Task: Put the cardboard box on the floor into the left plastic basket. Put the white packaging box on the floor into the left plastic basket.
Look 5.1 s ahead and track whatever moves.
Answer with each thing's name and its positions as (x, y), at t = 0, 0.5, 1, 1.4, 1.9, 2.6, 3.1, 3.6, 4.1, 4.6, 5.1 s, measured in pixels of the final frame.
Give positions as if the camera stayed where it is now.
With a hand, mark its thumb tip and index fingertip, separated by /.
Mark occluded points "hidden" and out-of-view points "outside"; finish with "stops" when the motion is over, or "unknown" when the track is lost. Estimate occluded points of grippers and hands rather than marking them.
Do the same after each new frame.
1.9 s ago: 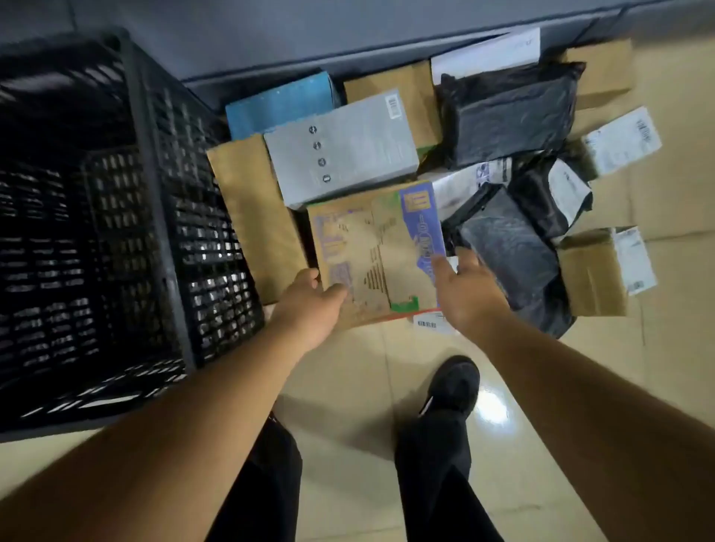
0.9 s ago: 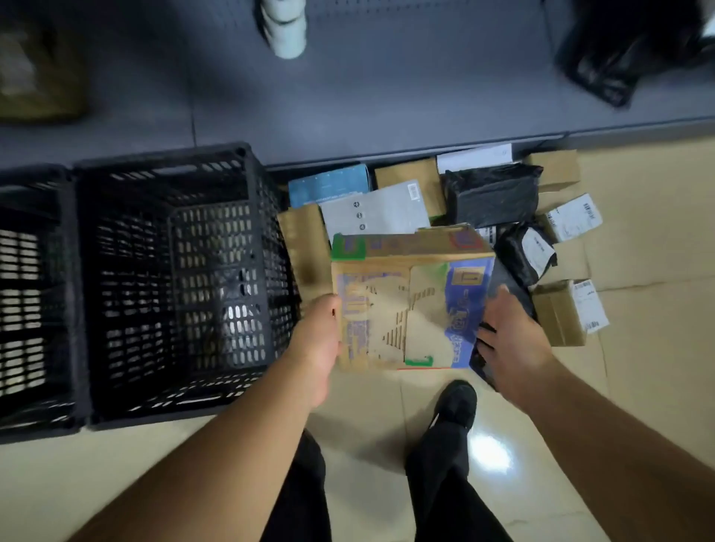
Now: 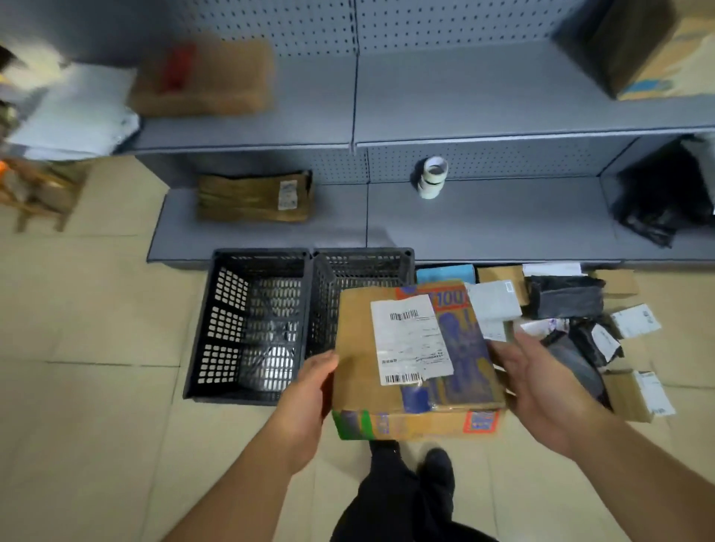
printed cardboard box with blue graphics: (417, 358) (282, 369) (214, 361) (226, 325) (251, 310) (261, 302) stops
left hand: (338, 361)/(348, 356) (209, 403)/(212, 376) (153, 371)/(162, 350) (180, 333)/(182, 321) (225, 317)/(224, 313) (245, 312)/(241, 307) (250, 323)/(245, 302) (253, 320)/(245, 300) (228, 344)/(229, 328) (231, 360)/(229, 332) (339, 386)/(335, 354)
right hand: (512, 331)/(468, 341) (345, 340)/(330, 354) (259, 347)/(247, 362) (254, 309)/(255, 322) (266, 300)/(277, 306) (280, 303)/(275, 304) (278, 301)/(274, 302) (268, 315)/(283, 310) (252, 344)/(271, 330) (281, 358)/(306, 344) (425, 397)/(446, 392)

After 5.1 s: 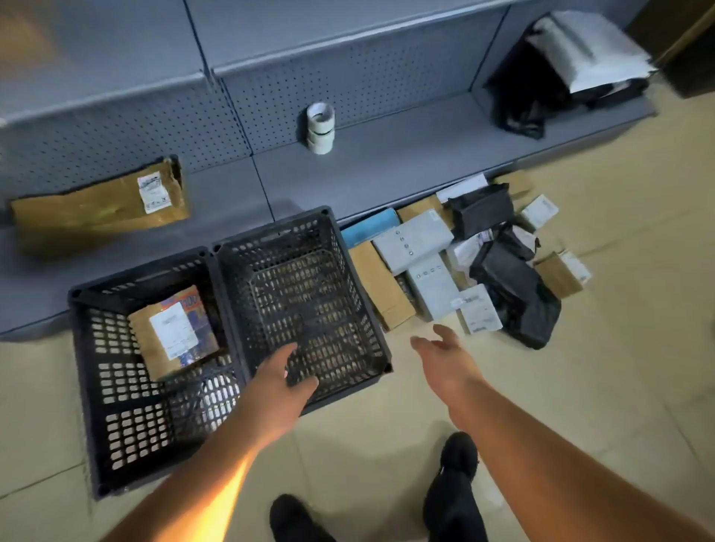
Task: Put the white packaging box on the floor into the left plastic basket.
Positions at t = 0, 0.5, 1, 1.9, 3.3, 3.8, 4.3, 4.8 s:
white-grey packaging box: (412, 240) (412, 240) (412, 240) (411, 239) (462, 227) (475, 262) (394, 355) (216, 459)
left hand: (314, 372)/(294, 339) (463, 312)/(439, 291) (442, 261)/(419, 255) (402, 243)/(392, 248) (405, 233)/(419, 230) (432, 287)/(427, 262) (309, 412)/(325, 399) outside/(112, 522)
right hand: (417, 338)/(434, 325) (545, 285)/(542, 284) (509, 237)/(505, 243) (442, 221)/(442, 222) (529, 200)/(515, 212) (575, 219)/(552, 231) (464, 292)/(443, 313) (270, 410)/(262, 410)

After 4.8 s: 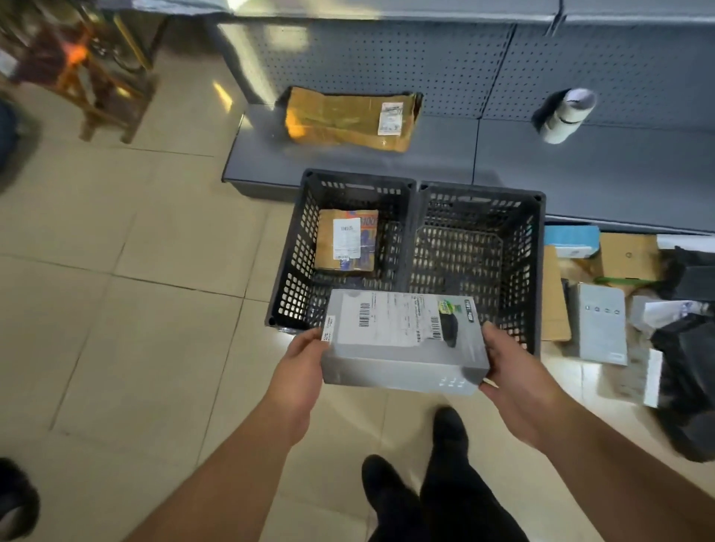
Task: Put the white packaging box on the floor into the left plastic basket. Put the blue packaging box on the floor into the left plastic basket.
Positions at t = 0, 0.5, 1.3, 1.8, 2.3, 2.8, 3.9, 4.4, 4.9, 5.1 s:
white-grey packaging box: (403, 340) (340, 283) (332, 276) (338, 282) stops
left hand: (325, 346)/(332, 334) (278, 306)/(291, 286) (303, 285)/(301, 276) (322, 289)/(313, 285) (333, 299)/(321, 282) (310, 293)/(313, 280) (383, 333)/(373, 313) (555, 358)/(533, 332) (661, 354)/(629, 328) (653, 317)/(639, 300)
right hand: (482, 327)/(464, 325) (394, 272)/(390, 284) (364, 272)/(371, 281) (365, 279)/(368, 286) (358, 280)/(360, 289) (365, 301)/(370, 295) (477, 344)/(473, 343) (677, 404)/(647, 404) outside outside

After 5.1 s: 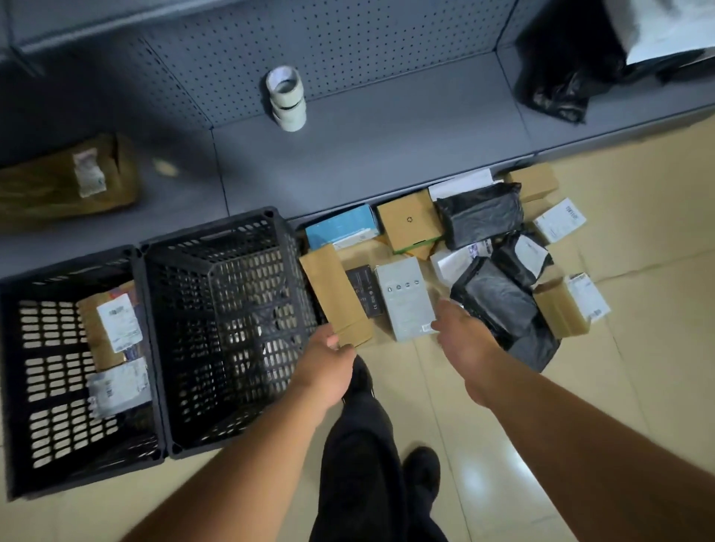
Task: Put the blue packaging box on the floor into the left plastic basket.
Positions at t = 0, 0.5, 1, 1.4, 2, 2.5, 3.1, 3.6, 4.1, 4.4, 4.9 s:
blue packaging box: (342, 229) (342, 229) (342, 229) (341, 227) (342, 227) (355, 218) (361, 247) (324, 370) (155, 513) outside (20, 479)
left hand: (346, 345)/(339, 322) (323, 259)/(311, 248) (320, 232)/(312, 227) (320, 232)/(315, 239) (317, 228)/(316, 234) (315, 216)/(317, 220) (296, 257)/(307, 255) (235, 400)/(247, 384) outside outside outside
right hand: (439, 301)/(433, 312) (402, 228)/(402, 238) (391, 207)/(392, 224) (378, 212)/(382, 228) (373, 213)/(377, 224) (389, 202)/(389, 217) (417, 214)/(404, 230) (371, 330)/(366, 323) (173, 489)/(175, 477) (52, 539)/(82, 506) (17, 461)/(51, 440)

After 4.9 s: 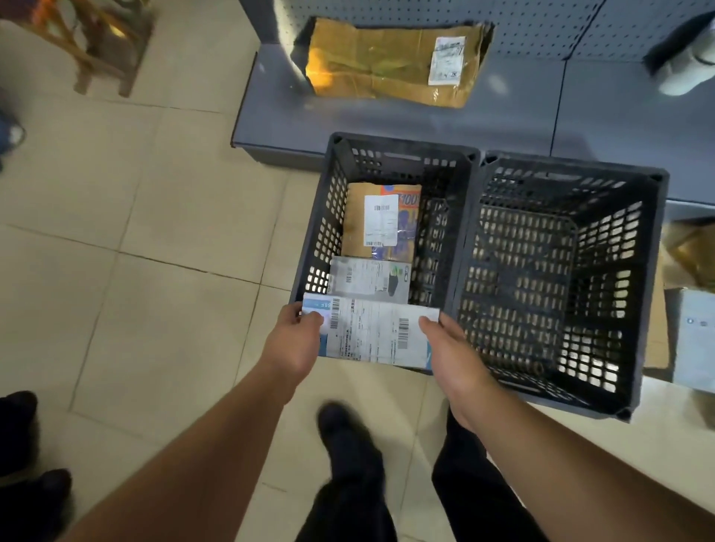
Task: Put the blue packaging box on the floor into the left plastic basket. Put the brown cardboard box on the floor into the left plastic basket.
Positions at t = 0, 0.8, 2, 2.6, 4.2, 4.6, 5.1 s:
blue packaging box: (370, 331) (368, 315) (376, 324) (373, 322) (379, 323) stops
left hand: (311, 314)/(310, 302) (343, 298)/(340, 297) (341, 315)/(337, 309) (341, 336)/(352, 315) (525, 420)/(507, 383) (660, 436)/(632, 400) outside
right hand: (423, 319)/(423, 312) (398, 302)/(415, 306) (391, 316)/(416, 318) (392, 338)/(408, 329) (618, 496)/(630, 453) outside outside

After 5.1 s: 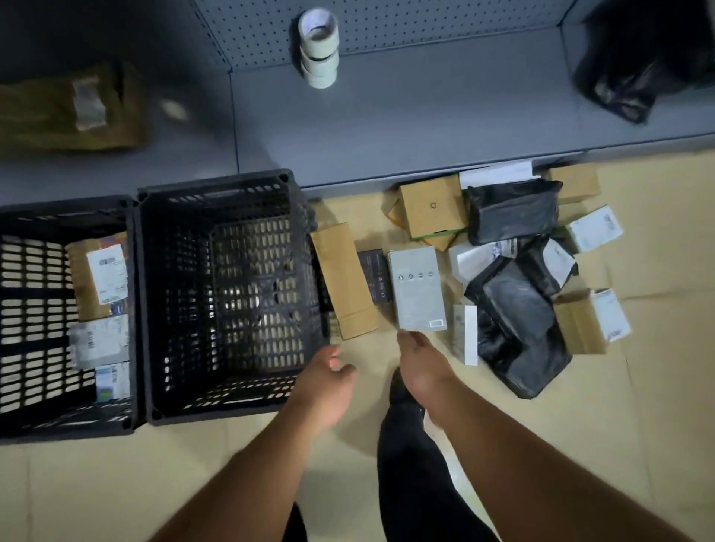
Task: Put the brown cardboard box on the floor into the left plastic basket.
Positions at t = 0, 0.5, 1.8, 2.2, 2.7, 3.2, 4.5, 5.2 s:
long brown cardboard box: (345, 280) (346, 276) (396, 266) (355, 290) (248, 386) (114, 447) (27, 373) (66, 309)
left hand: (349, 361)/(338, 343) (358, 308)/(343, 304) (388, 291)/(378, 273) (368, 312)/(321, 301) (239, 423)/(226, 398) outside/(51, 505) outside (16, 342)/(27, 326)
right hand: (401, 334)/(400, 337) (397, 297)/(394, 304) (397, 284)/(418, 272) (398, 297)/(386, 295) (261, 403)/(260, 383) (97, 473)/(97, 487) outside/(27, 366) (47, 344)/(60, 311)

